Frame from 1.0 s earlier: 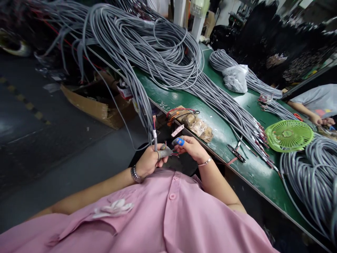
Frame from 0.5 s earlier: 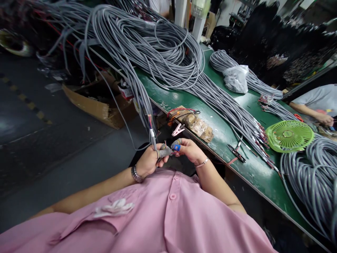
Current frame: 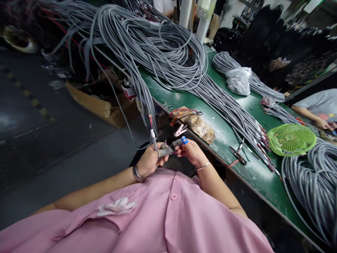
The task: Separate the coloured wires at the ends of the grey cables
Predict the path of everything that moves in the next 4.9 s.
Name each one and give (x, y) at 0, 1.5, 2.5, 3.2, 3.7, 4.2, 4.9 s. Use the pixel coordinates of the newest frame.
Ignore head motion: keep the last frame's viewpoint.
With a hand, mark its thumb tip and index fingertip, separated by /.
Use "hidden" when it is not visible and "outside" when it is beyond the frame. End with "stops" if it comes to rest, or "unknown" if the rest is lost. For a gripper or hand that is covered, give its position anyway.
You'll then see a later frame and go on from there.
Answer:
grey cable with coloured wires: (166, 151) (166, 147) (167, 146) (167, 144) (166, 144) (166, 143) (166, 148)
grey cable with coloured wires: (154, 138) (151, 135) (154, 132) (154, 133) (148, 134) (150, 133) (150, 139)
left hand: (170, 150)/(167, 155) (168, 146)/(167, 149) (170, 145)/(169, 147) (172, 142)/(170, 145) (168, 142)/(167, 145) (169, 141)/(168, 143) (169, 147)/(167, 152)
right hand: (181, 139)/(175, 145) (189, 129)/(180, 135) (192, 126)/(178, 131) (186, 125)/(178, 128) (187, 127)/(179, 129) (187, 126)/(178, 128) (177, 141)/(175, 144)

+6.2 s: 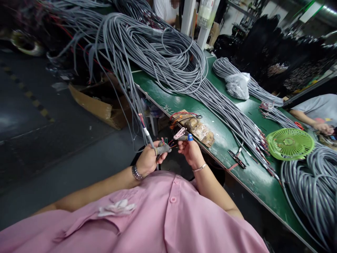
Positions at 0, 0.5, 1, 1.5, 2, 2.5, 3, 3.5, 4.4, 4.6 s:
grey cable with coloured wires: (149, 138) (156, 138) (154, 131) (159, 131) (151, 136) (155, 137) (154, 141) (162, 142) (149, 137) (151, 136)
left hand: (167, 147)/(167, 151) (171, 150)/(169, 155) (169, 144)/(168, 147) (171, 144)/(170, 147) (171, 145)/(169, 148) (173, 145)/(170, 148) (171, 150)/(168, 153) (173, 154)/(171, 158) (168, 146)/(168, 150) (169, 145)/(169, 149)
right hand: (188, 135)/(180, 140) (175, 142)/(178, 144) (183, 133)/(179, 138) (186, 128)/(179, 132) (186, 131)/(179, 134) (185, 128)/(179, 132) (182, 138)/(175, 143) (174, 146)/(172, 148) (188, 137)/(180, 142) (188, 134)/(179, 139)

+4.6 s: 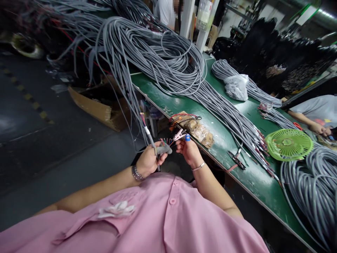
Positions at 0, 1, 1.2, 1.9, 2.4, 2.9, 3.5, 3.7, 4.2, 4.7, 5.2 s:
grey cable with coloured wires: (150, 138) (155, 136) (153, 137) (154, 135) (150, 138) (153, 138) (150, 143) (158, 145) (150, 140) (151, 138) (154, 138)
right hand: (187, 135)/(179, 140) (189, 131)/(178, 135) (186, 132)/(179, 135) (186, 132)/(178, 134) (185, 133)/(179, 135) (185, 132)/(180, 134) (173, 146)/(174, 146) (173, 148)/(174, 148) (173, 147)/(174, 148) (184, 134)/(180, 139) (186, 130)/(179, 133)

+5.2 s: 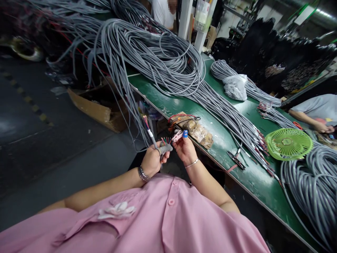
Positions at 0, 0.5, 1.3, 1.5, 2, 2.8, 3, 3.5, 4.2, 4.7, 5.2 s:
grey cable with coloured wires: (165, 148) (164, 146) (163, 147) (164, 148) (176, 167) (140, 161) (146, 158) (152, 152) (156, 149) (149, 162) hidden
grey cable with coloured wires: (153, 139) (147, 142) (149, 141) (149, 144) (157, 151) (180, 185) (198, 182) (204, 183) (210, 180) (193, 183) (166, 168)
left hand: (170, 147)/(169, 149) (167, 146)/(166, 149) (168, 147)/(167, 150) (168, 149)/(166, 151) (173, 150)/(177, 151) (179, 193)/(184, 182) (152, 161)/(151, 151) (153, 157)/(153, 157) (154, 155)/(155, 152) (156, 160)/(159, 156) (168, 164)/(174, 163)
right hand: (185, 130)/(178, 133) (186, 131)/(178, 135) (188, 133)/(179, 136) (190, 135)/(181, 138) (193, 145)/(189, 146) (187, 186)/(181, 188) (215, 183)/(207, 181) (222, 184)/(215, 180) (226, 181)/(219, 177) (201, 180)/(195, 176) (158, 176)/(158, 174)

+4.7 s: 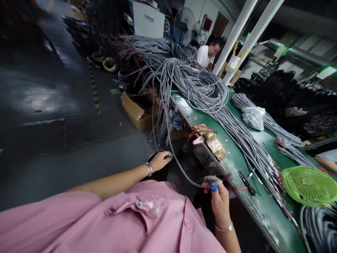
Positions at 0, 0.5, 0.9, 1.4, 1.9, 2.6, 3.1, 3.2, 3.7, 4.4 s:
grey cable with coloured wires: (203, 186) (183, 162) (180, 156) (183, 160) (184, 158) (183, 153) stops
left hand: (171, 159)/(174, 157) (187, 159)/(190, 162) (185, 153)/(185, 156) (186, 162)/(183, 163) (187, 160)/(185, 162) (186, 154)/(185, 155) (186, 157)/(185, 159) (186, 158)/(185, 159) (187, 156)/(185, 159) (185, 154)/(183, 156)
right hand: (211, 183)/(205, 180) (178, 165)/(175, 166) (186, 159)/(184, 163) (188, 156)/(188, 158) (189, 154)/(189, 156) (190, 154)/(190, 157) (189, 151)/(189, 153) (189, 151)/(189, 154) (189, 151)/(189, 153) (192, 150)/(190, 153)

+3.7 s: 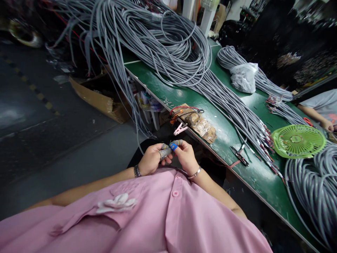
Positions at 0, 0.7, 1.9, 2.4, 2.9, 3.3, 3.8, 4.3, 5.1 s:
grey cable with coloured wires: (166, 151) (165, 150) (164, 149) (165, 152) (168, 141) stops
left hand: (171, 151)/(170, 154) (169, 149)/(167, 151) (167, 148)/(165, 150) (169, 152)/(166, 155) (169, 142)/(170, 142) (169, 143)/(171, 143) (168, 143)/(169, 143) stops
right hand: (171, 145)/(173, 146) (174, 144)/(175, 145) (177, 145)/(175, 146) (185, 137)/(185, 140) (188, 126)/(179, 132) (186, 123)/(179, 128) (186, 124)/(179, 128) (190, 124)/(178, 130) (184, 126)/(180, 130)

